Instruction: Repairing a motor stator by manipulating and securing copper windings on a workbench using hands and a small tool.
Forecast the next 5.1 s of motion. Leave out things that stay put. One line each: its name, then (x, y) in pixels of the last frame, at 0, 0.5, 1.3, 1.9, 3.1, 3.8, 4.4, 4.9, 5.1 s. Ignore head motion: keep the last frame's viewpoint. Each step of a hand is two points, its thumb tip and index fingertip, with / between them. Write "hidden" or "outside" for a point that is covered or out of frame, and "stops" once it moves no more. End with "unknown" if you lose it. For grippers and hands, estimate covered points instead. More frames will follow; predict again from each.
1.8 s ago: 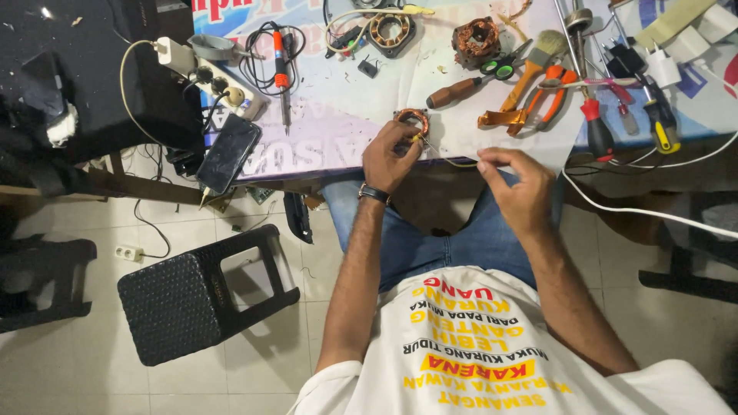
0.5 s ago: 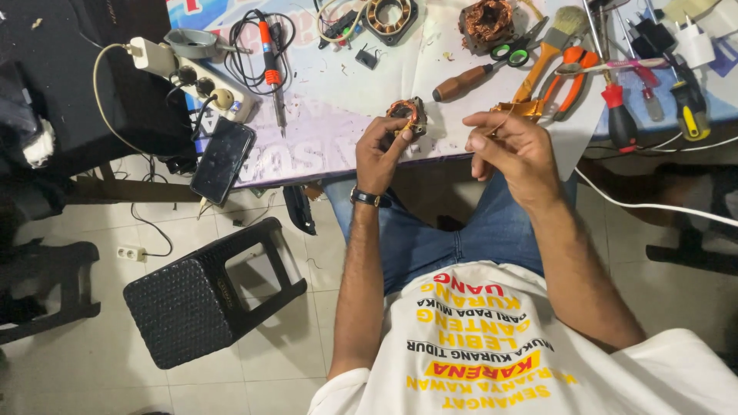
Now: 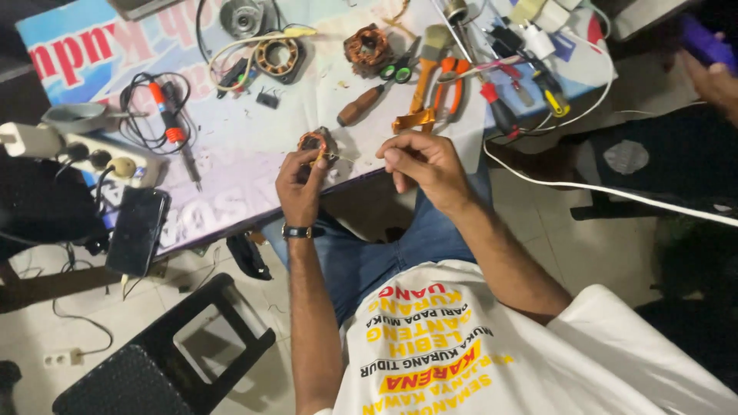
small copper-wound motor stator: (317, 148) (319, 146) (323, 148) (320, 147) (325, 148) (327, 148) (335, 151) (339, 149) (328, 147)
thin pale binding string: (360, 158) (367, 161) (351, 157) (349, 145) (343, 157) (345, 162) (343, 152) (347, 136) (351, 148)
left hand: (324, 159)/(320, 149) (325, 156)/(320, 146) (338, 159)/(331, 149) (333, 160)/(327, 149) (338, 162)/(332, 155) (329, 155)/(319, 139) (315, 134)/(314, 133) (323, 126)/(314, 112) (332, 159)/(332, 148)
right hand: (388, 153)/(383, 152) (397, 143)/(389, 145) (357, 160)/(358, 158) (362, 145)/(354, 143) (344, 149)/(347, 160) (344, 154)/(342, 144) (372, 151)/(352, 132) (349, 119)/(349, 127) (354, 114)/(352, 124)

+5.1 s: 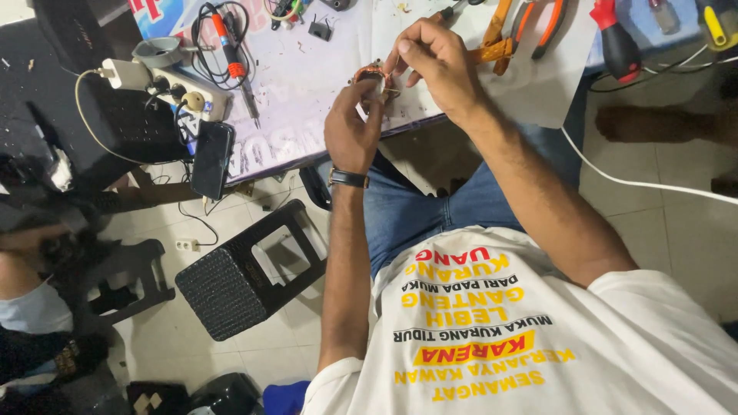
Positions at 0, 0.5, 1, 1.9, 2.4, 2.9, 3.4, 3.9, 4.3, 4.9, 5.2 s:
small copper-wound motor stator: (372, 84) (372, 83) (376, 89) (347, 78) (343, 81) (337, 81) (342, 78) stops
thin pale binding string: (393, 88) (402, 73) (392, 96) (379, 101) (380, 96) (368, 88) (374, 79) (372, 75) (367, 76) (370, 75) (379, 64)
left hand: (376, 99)/(377, 85) (389, 99)/(382, 88) (394, 103)/(389, 100) (365, 90)/(361, 78) (359, 94)/(357, 81) (355, 93)/(355, 76) (359, 84)/(342, 58) (365, 88)/(349, 67) (364, 90)/(349, 72) stops
right hand: (399, 44)/(397, 57) (421, 20)/(421, 34) (404, 96)/(406, 101) (411, 75)/(413, 78) (383, 95)/(389, 104) (375, 83)/(377, 85) (371, 74)/(380, 71) (391, 63)/(380, 57) (372, 79)/(354, 51) (373, 69)/(367, 51) (392, 60)/(390, 51)

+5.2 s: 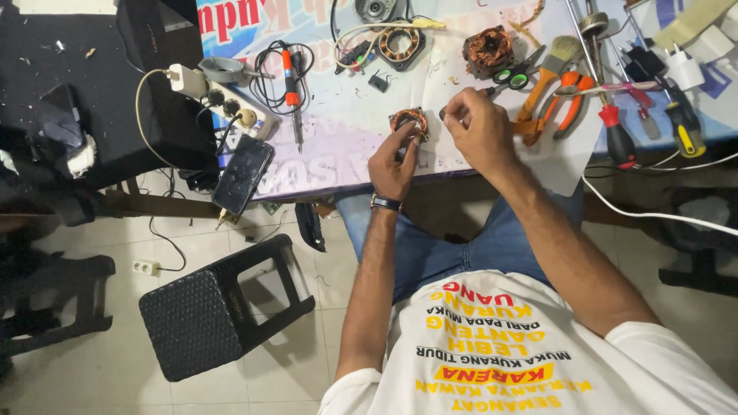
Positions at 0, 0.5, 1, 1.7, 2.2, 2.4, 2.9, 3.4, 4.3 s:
small copper-wound motor stator: (408, 126) (410, 127) (414, 127) (415, 127) (425, 121) (413, 117) (420, 116) stops
thin pale binding string: (436, 120) (421, 128) (451, 129) (426, 150) (444, 159) (433, 144) (434, 144) (463, 172) (454, 170)
left hand: (416, 138)/(414, 123) (418, 139)/(415, 121) (420, 140)/(421, 126) (423, 138)/(425, 130) (425, 141)/(431, 133) (419, 132)/(421, 125) (424, 131)/(427, 125) (457, 153)/(461, 132) (443, 156)/(446, 139)
right hand: (447, 119)/(449, 111) (423, 123)/(421, 122) (498, 116)/(493, 126) (436, 159)/(426, 157) (450, 180)/(442, 184) (446, 159)/(437, 163) (457, 186)/(450, 183) (481, 171)/(475, 167) (465, 172)/(464, 168)

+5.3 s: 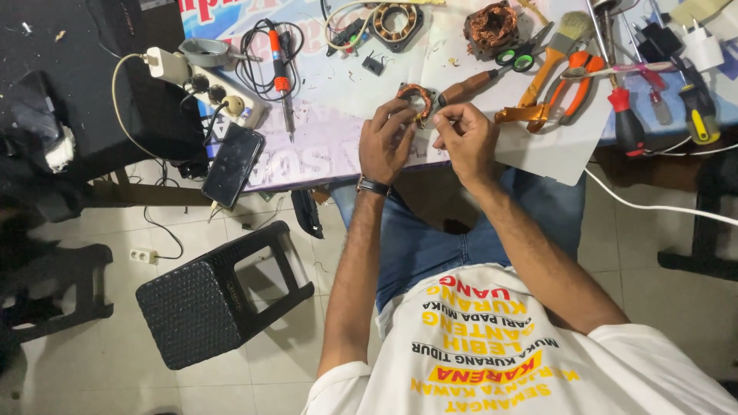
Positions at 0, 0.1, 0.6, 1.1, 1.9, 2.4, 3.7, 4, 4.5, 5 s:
thin pale binding string: (430, 124) (430, 124) (427, 128) (425, 125) (422, 124) (418, 117) (441, 91) (431, 108) (430, 121) (442, 124)
right hand: (437, 115)/(437, 116) (437, 113)/(438, 114) (433, 133)/(437, 131) (432, 129)/(438, 129) (429, 128)/(433, 127) (423, 117)/(425, 117) (471, 59)/(469, 71) (439, 108)/(440, 103) (439, 123)/(438, 125) (456, 127)/(452, 125)

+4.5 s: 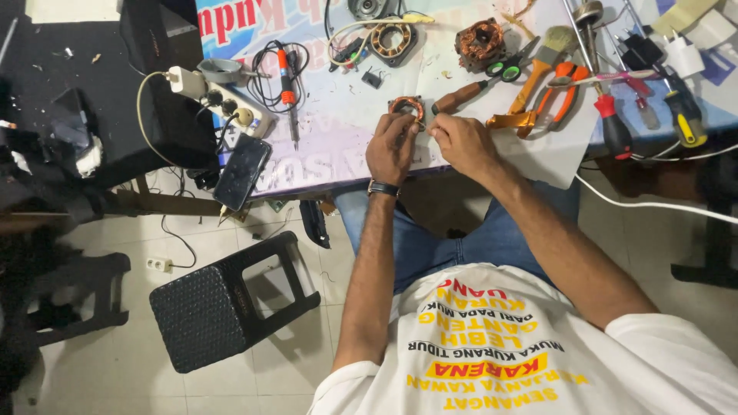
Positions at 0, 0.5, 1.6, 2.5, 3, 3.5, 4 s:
thin pale binding string: (426, 128) (434, 129) (429, 125) (425, 124) (418, 122) (416, 119) (415, 115)
left hand: (418, 123)/(416, 117) (406, 123)/(412, 113) (406, 122)/(410, 113) (408, 122)/(411, 112) (411, 125)/(403, 99) (410, 124)/(396, 95) (412, 122)/(398, 91)
right hand: (434, 129)/(434, 131) (448, 132)/(444, 129) (441, 122)/(442, 122) (431, 120)/(434, 118) (421, 123)/(424, 119) (421, 119)/(424, 115) (420, 115)/(418, 112)

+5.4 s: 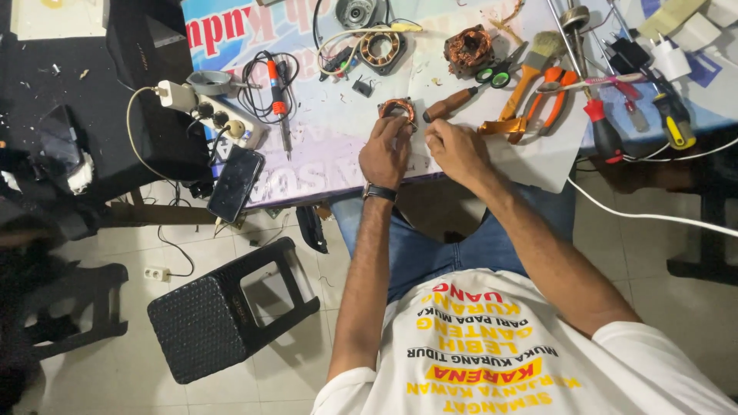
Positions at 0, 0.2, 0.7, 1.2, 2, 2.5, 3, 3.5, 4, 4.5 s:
right hand: (430, 135)/(428, 133) (431, 133)/(420, 139) (442, 156)/(441, 151) (440, 138)/(437, 137) (416, 130)/(416, 128) (422, 139)/(423, 137) (414, 152)/(411, 135) (427, 146)/(430, 151) (423, 139)/(424, 143) (415, 133)/(417, 135)

